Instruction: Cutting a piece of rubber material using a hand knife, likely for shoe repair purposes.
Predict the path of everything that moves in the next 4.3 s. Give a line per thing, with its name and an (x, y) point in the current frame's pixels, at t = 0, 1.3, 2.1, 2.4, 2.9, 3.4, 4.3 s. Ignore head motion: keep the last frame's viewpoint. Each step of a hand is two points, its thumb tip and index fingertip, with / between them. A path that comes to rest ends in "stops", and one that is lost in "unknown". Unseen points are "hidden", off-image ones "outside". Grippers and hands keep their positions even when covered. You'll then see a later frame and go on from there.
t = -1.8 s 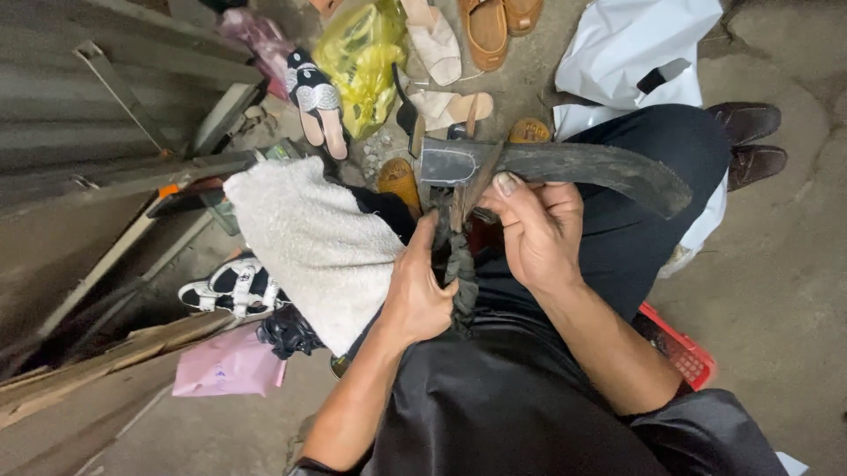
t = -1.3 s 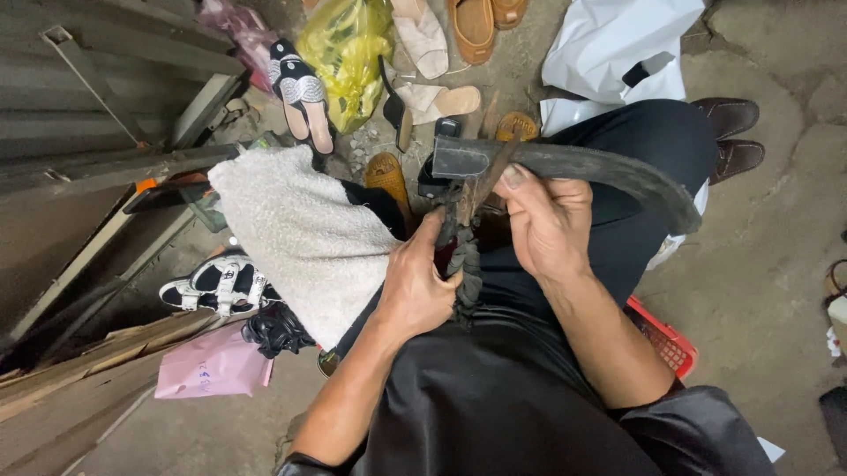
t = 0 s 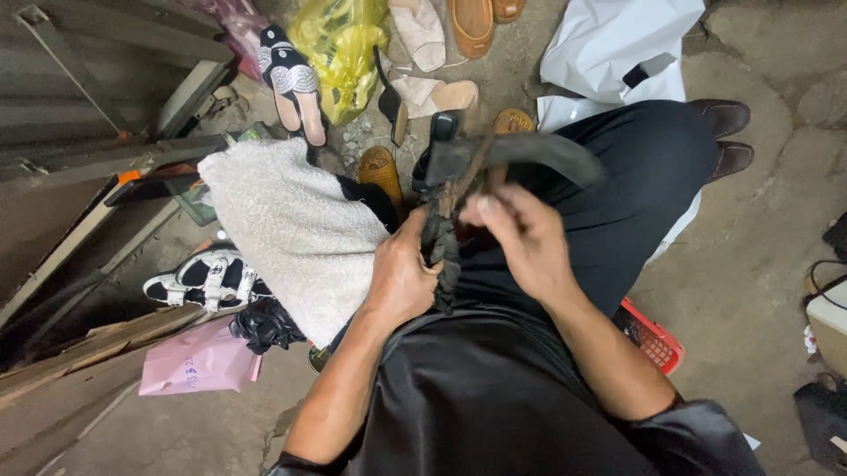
large scissors with cloth-wrapped handles: (446, 209) (452, 252) (462, 267) (467, 270) (469, 270) (470, 277) (469, 268)
long black rubber strip: (529, 149) (516, 225) (530, 237) (537, 239) (541, 238) (533, 247) (516, 236)
left hand: (451, 251)/(442, 212) (439, 307)/(429, 234) (449, 314)/(444, 241) (458, 324)/(453, 247) (462, 310)/(458, 253) (458, 317)/(451, 249) (467, 297)/(458, 241)
right hand: (478, 202)/(468, 207) (481, 237)/(475, 240) (497, 259)/(486, 253) (505, 261)/(493, 251) (508, 259)/(507, 262) (508, 270)/(492, 262) (487, 254)/(491, 262)

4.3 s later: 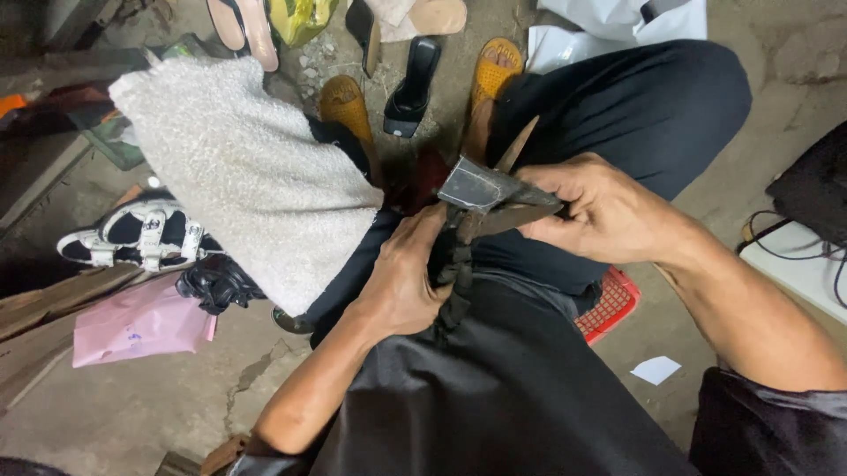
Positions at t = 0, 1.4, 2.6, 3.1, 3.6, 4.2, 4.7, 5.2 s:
large scissors with cloth-wrapped handles: (467, 229) (464, 235) (459, 244) (464, 241) (462, 240) (450, 245) (454, 228) (451, 214)
long black rubber strip: (540, 198) (536, 215) (526, 217) (534, 213) (525, 211) (513, 217) (517, 206) (501, 191)
left hand: (464, 261)/(455, 198) (446, 262)/(447, 232) (439, 283)/(449, 224) (452, 261)/(448, 230) (444, 256)/(447, 202) (435, 266)/(436, 199) (429, 248)/(439, 226) (432, 264)/(424, 190)
right hand: (504, 219)/(507, 228) (500, 225)/(503, 234) (507, 243)/(474, 223) (494, 228)/(503, 232) (495, 236)/(502, 241) (486, 231)/(467, 226) (485, 210)/(494, 215) (474, 190)/(489, 195)

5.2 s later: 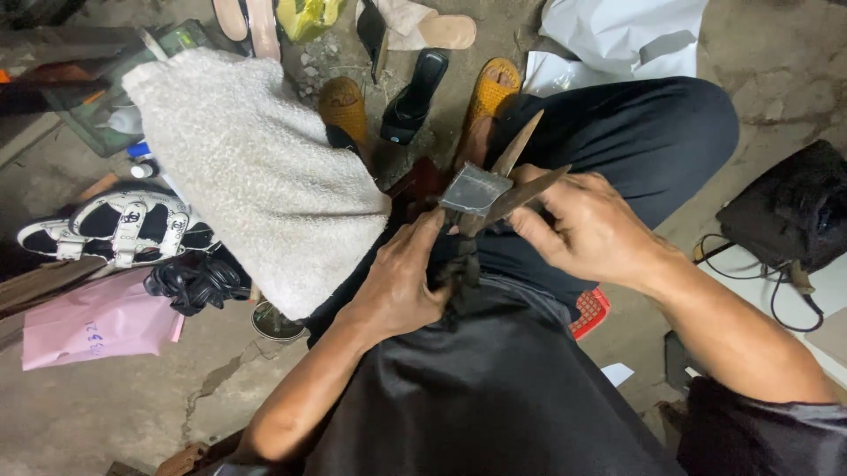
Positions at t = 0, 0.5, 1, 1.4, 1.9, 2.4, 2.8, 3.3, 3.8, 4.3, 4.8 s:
large scissors with cloth-wrapped handles: (470, 227) (470, 233) (466, 223) (468, 227) (462, 227) (463, 222) (467, 217) (468, 217) (469, 213) (475, 202) (468, 190)
long black rubber strip: (532, 212) (543, 222) hidden hidden hidden hidden hidden hidden hidden hidden (579, 131)
left hand: (447, 274)/(447, 202) (455, 275)/(452, 207) (450, 260)/(450, 198) (459, 258)/(460, 216) (448, 241)/(456, 216) (459, 253)/(444, 202) (459, 249)/(455, 208) (463, 248)/(455, 195) (465, 242)/(455, 200) (457, 249)/(459, 184) (451, 241)/(454, 201)
right hand: (507, 209)/(519, 214) (512, 224)/(513, 231) (497, 209)/(509, 223) (500, 216)/(506, 223) (499, 198)/(517, 209) (497, 206)/(515, 222) (498, 190)/(530, 211) (499, 206)/(526, 220) (506, 192)/(537, 210) (524, 190)/(549, 213) (570, 151)/(580, 146)

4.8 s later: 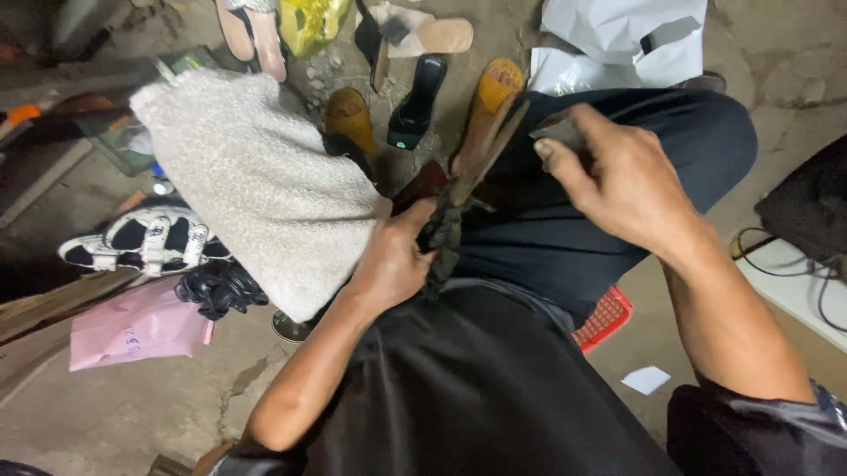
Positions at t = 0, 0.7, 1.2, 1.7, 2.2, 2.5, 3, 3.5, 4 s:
large scissors with cloth-wrapped handles: (458, 196) (227, 234) (299, 226) hidden hidden hidden hidden hidden hidden
long black rubber strip: (561, 134) (598, 143) (618, 166) (613, 71) outside outside outside outside outside
small rubber piece with white outline: (396, 26) (396, 26) (396, 26) (396, 26) (396, 26) outside outside outside hidden
left hand: (443, 247)/(445, 207) (259, 263)/(226, 249) (312, 254)/(296, 251) (181, 135)/(188, 133) outside (428, 2)/outside outside (411, 7)/outside (401, 1)/outside
right hand: (552, 154)/(563, 149) (607, 85)/(591, 81) (622, 99)/(605, 106) outside outside/(609, 8) outside outside/(537, 6) outside/(577, 7) (583, 15)/(554, 23)

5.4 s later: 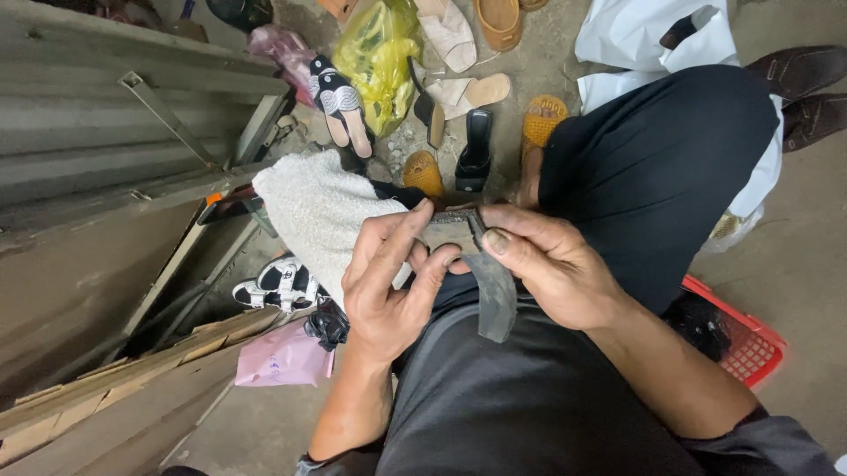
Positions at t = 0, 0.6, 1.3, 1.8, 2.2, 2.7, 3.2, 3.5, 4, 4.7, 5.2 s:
large scissors with cloth-wrapped handles: hidden hidden hidden hidden hidden hidden (398, 278) (412, 281) (415, 269) (428, 221) (463, 198)
long black rubber strip: (492, 278) (497, 276) (531, 176) (578, 96) (568, 80) stops
small rubber piece with white outline: (450, 234) (454, 222) (394, 199) (364, 157) (383, 134) (512, 96) (499, 131) (452, 166) (444, 149) (520, 115) (506, 117)
left hand: (450, 247)/(422, 207) (457, 241)/(429, 203) (410, 218)/(368, 182) (354, 171)/(376, 161) (365, 148)/(401, 133) (279, 266)/(292, 264) (417, 305)/(396, 292) (421, 284)/(419, 295) (378, 315)/(377, 306) (444, 244)/(445, 216) (463, 253)/(439, 194)
right hand: (481, 234)/(453, 204) (494, 216)/(458, 200) (524, 116)/(508, 115) (581, 49)/(569, 49) (415, 118)/(404, 104) (515, 97)/(517, 96) (497, 144)/(514, 140) (450, 183)/(455, 152) (454, 163)/(459, 146) (521, 135)/(531, 111) (507, 137)/(514, 141)

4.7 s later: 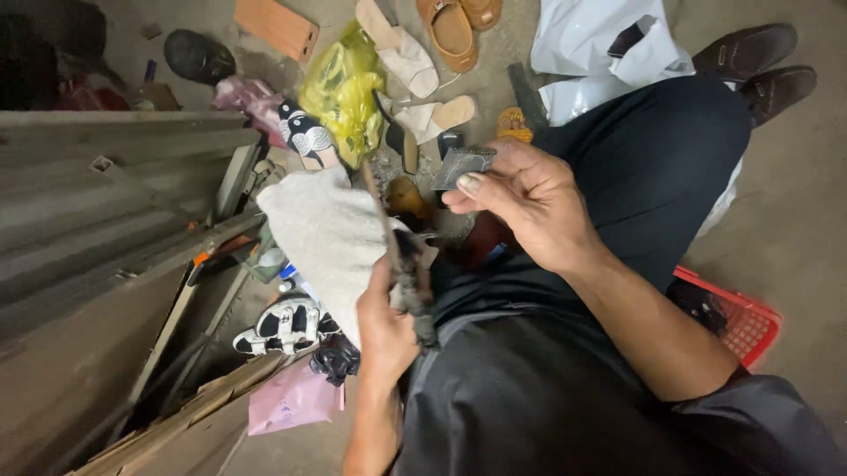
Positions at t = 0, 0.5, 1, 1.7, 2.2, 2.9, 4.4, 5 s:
large scissors with cloth-wrapped handles: (401, 264) (432, 237) (436, 237) (446, 237) (450, 247) (454, 250) (322, 244) (331, 228)
small rubber piece with white outline: (464, 168) (453, 171) (445, 179) (460, 184) (460, 203) (466, 202) hidden hidden
left hand: (418, 286)/(417, 258) (439, 290)/(408, 237) (439, 297)/(413, 232) (450, 288)/(434, 234) (451, 304)/(434, 239) (476, 299)/(453, 237) (373, 281)/(380, 237) (381, 278)/(373, 231)
right hand: (470, 183)/(475, 161) (456, 188)/(465, 189) (452, 192)/(452, 193) (451, 200)/(456, 217) (468, 217)/(466, 232) (462, 215)/(474, 234) (446, 285)/(427, 256) (446, 277)/(432, 252)

